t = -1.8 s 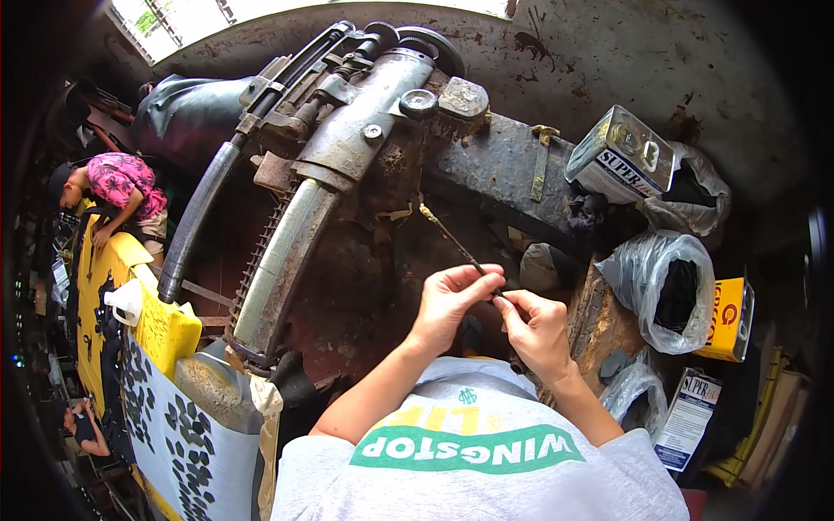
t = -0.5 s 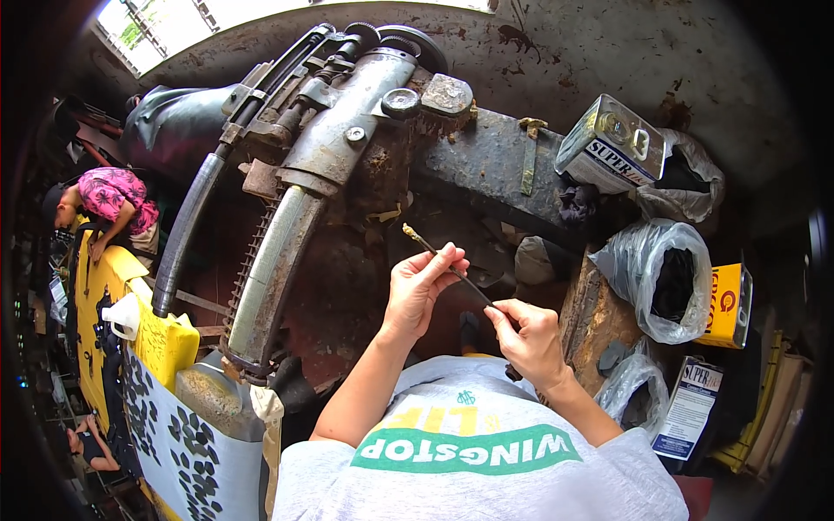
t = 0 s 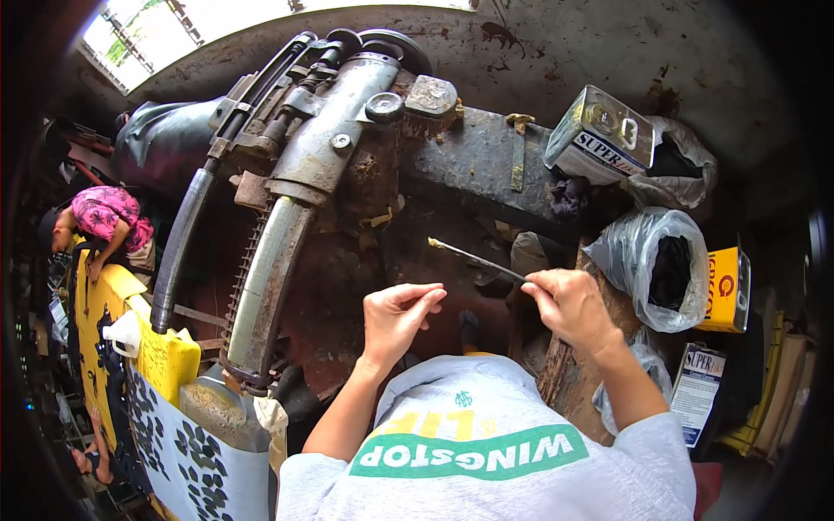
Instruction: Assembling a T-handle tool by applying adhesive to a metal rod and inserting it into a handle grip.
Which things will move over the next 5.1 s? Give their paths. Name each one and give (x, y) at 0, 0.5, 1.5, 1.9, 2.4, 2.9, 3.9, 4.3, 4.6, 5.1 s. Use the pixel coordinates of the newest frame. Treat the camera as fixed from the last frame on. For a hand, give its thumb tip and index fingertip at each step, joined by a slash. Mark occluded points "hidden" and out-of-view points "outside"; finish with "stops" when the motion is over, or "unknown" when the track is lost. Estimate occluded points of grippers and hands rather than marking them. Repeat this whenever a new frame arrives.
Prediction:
T-handle metal rod tool: (506, 271) (502, 261) (468, 249) (462, 262) (451, 258) (481, 221) (466, 246) (468, 246) (502, 230) (465, 245)
left hand: (440, 292)/(442, 283) (443, 299)/(416, 237) (445, 333)/(419, 246) (352, 294)/(423, 248) (336, 284)/(423, 256) (356, 292)/(411, 259) (361, 288)/(410, 254) (369, 297)/(409, 252) (346, 285)/(397, 256) (353, 281)/(401, 261)
right hand: (530, 288)/(533, 287) (531, 277)/(536, 275) (459, 301)/(471, 304) (464, 309)/(463, 315) (460, 309)/(462, 311) (468, 267)/(470, 268) (450, 283)/(450, 300) (453, 292)/(459, 296) (478, 268)/(484, 276) (450, 283)/(454, 288)

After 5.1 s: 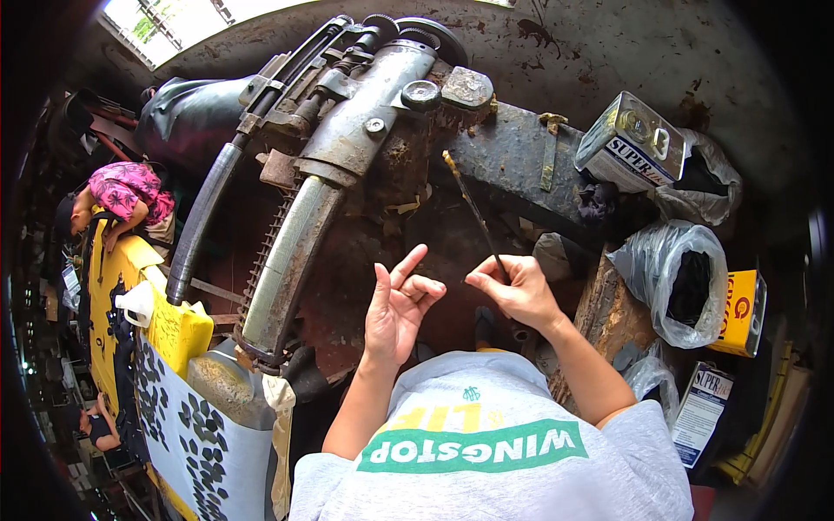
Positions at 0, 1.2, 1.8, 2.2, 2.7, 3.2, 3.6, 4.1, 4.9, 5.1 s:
T-handle metal rod tool: (490, 240) (490, 306) (484, 310) (485, 315) (482, 316) (494, 330) (487, 323) (490, 338) (485, 342) (485, 335)
left hand: (376, 267)/(425, 250) (472, 323)/(467, 324) (477, 332)/(467, 318) (452, 346)/(458, 313) (459, 323)/(451, 316) (463, 343)/(456, 337) (479, 339)/(485, 297) (463, 352)/(466, 341) (456, 360)/(467, 350) (472, 350)/(464, 350)
right hand: (473, 276)/(475, 281) (515, 314)/(514, 297) (508, 316)/(511, 303) (508, 320)/(511, 306) (502, 317)/(521, 315) (517, 332)/(536, 329) (506, 326)/(523, 324) (510, 342)/(530, 337) (508, 346)/(521, 338) (506, 340)/(517, 332)

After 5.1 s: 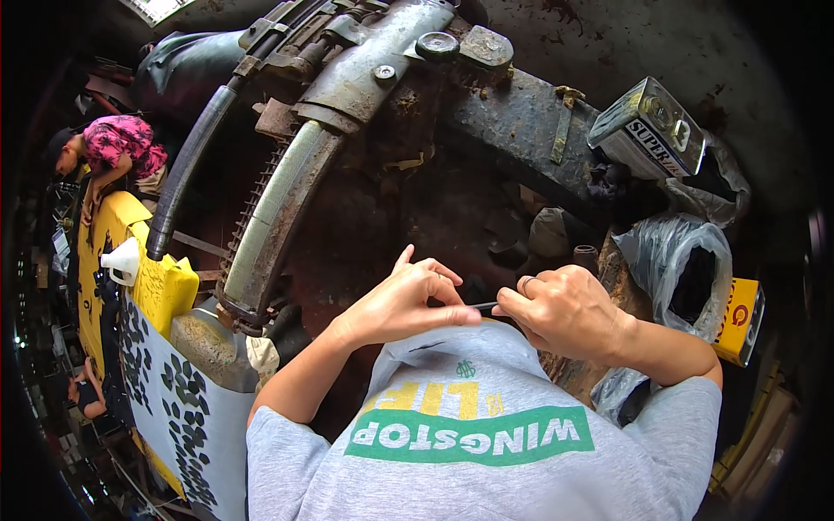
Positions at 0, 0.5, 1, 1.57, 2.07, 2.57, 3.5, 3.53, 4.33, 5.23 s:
T-handle metal rod tool: (486, 306) (491, 307) (489, 308) (493, 290) (497, 298) (497, 297) (496, 305) (496, 306) (507, 286) (526, 275)
left hand: (471, 321)/(462, 320) (457, 332)/(478, 323) (461, 322)/(466, 328) (466, 300)/(469, 283) (479, 325)/(486, 257) (463, 318)/(462, 278) (482, 325)/(482, 298) (480, 326)/(479, 302) (466, 298)/(470, 267) (501, 317)/(515, 256)
right hand: (509, 314)/(520, 306) (514, 314)/(526, 301) (512, 315)/(524, 296) (512, 300)/(536, 298) (522, 304)/(547, 304) (521, 308)/(547, 309) (512, 316)/(521, 293) (513, 316)/(520, 293) (534, 296)/(547, 280) (539, 284)/(558, 279)

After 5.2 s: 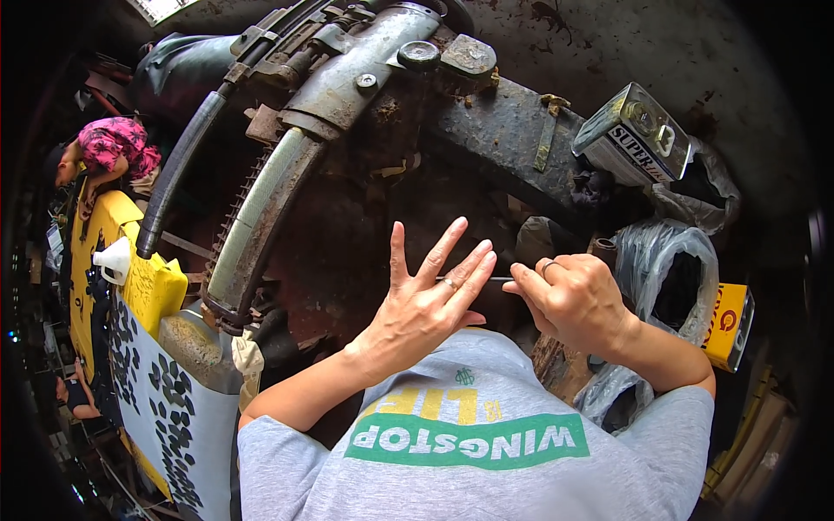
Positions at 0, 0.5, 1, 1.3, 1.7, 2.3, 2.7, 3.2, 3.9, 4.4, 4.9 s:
T-handle metal rod tool: (500, 279) (495, 284) (498, 309) (492, 302) (496, 310) (502, 304) (502, 307) (499, 311) (504, 302) (504, 304) (490, 287)
left hand: (477, 322)/(490, 260) (479, 315)/(481, 264) (446, 326)/(462, 312) (452, 320)/(461, 307) (451, 337)/(467, 319) (457, 330)/(482, 303) (451, 333)/(477, 310) (452, 327)/(477, 305) (454, 314)/(470, 293) (457, 319)/(443, 302) (463, 336)/(457, 251)
right hand: (513, 288)/(534, 283) (513, 293)/(536, 290) (524, 318)/(539, 301) (518, 309)/(542, 305) (524, 313)/(534, 296) (527, 311)/(550, 305) (526, 311)/(554, 307) (524, 315)/(548, 311) (533, 307)/(543, 303) (533, 308)/(547, 308) (519, 297)/(544, 298)

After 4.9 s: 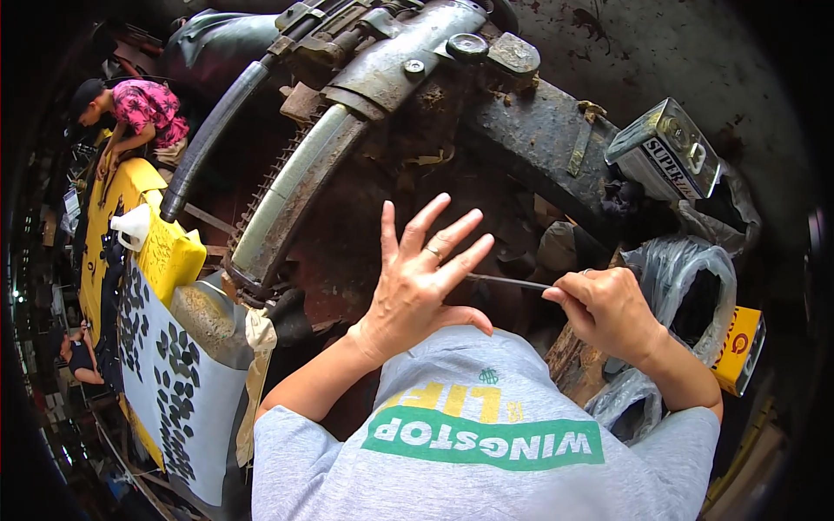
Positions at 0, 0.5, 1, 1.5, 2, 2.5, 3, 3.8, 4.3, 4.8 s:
T-handle metal rod tool: (521, 283) (521, 309) (532, 323) (528, 308) (532, 330) (532, 304) (533, 321) (534, 307) (528, 315) (527, 311)
left hand: (490, 329)/(493, 243) (472, 311)/(477, 293) (458, 331)/(466, 302) (500, 317)/(477, 302) (462, 341)/(442, 333) (440, 339)/(458, 239) (482, 337)/(468, 332) (499, 339)/(513, 299) (454, 364)/(482, 314) (469, 331)/(495, 315)
right hand: (549, 295)/(572, 299) (550, 319)/(570, 322) (564, 332)/(592, 335) (556, 319)/(581, 322) (566, 339)/(596, 339) (575, 313)/(603, 318) (560, 330)/(588, 321) (556, 311)/(585, 308) (565, 314)/(595, 313) (560, 316)/(572, 299)

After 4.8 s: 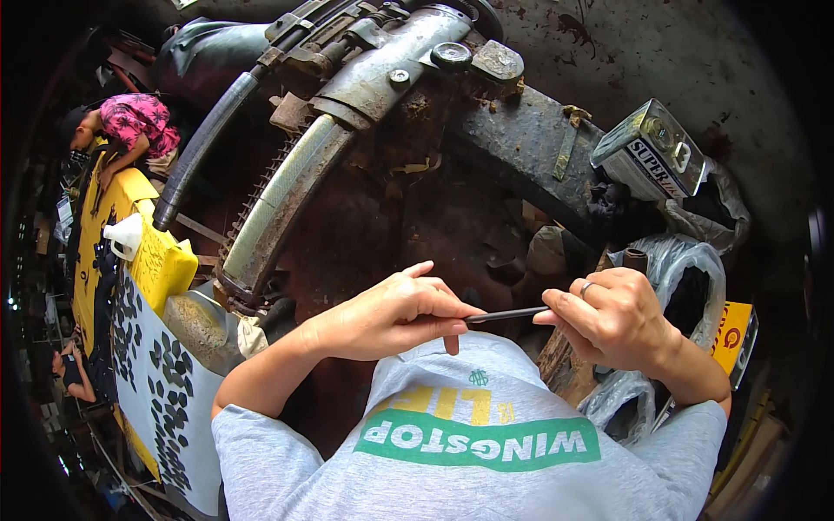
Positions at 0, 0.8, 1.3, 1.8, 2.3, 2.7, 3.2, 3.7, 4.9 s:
T-handle metal rod tool: (513, 313) (457, 273) (486, 251) (461, 256) (441, 241) (501, 167) (594, 191) (628, 208) (643, 217)
left hand: (457, 334)/(482, 318) (423, 295)/(434, 301) (437, 281)/(450, 303) (419, 295)/(431, 298) (413, 278)/(427, 278) (490, 222)/(508, 225) (558, 240)/(557, 266) (566, 266)/(577, 277) (575, 274)/(580, 270)
right hand: (546, 317)/(558, 300) (526, 291)/(526, 270) (441, 322)/(459, 309) (431, 349)/(443, 337) (443, 333)/(472, 323) (553, 139)/(505, 116) (637, 157)/(615, 134) (674, 174)/(654, 143) (684, 192)/(670, 162)

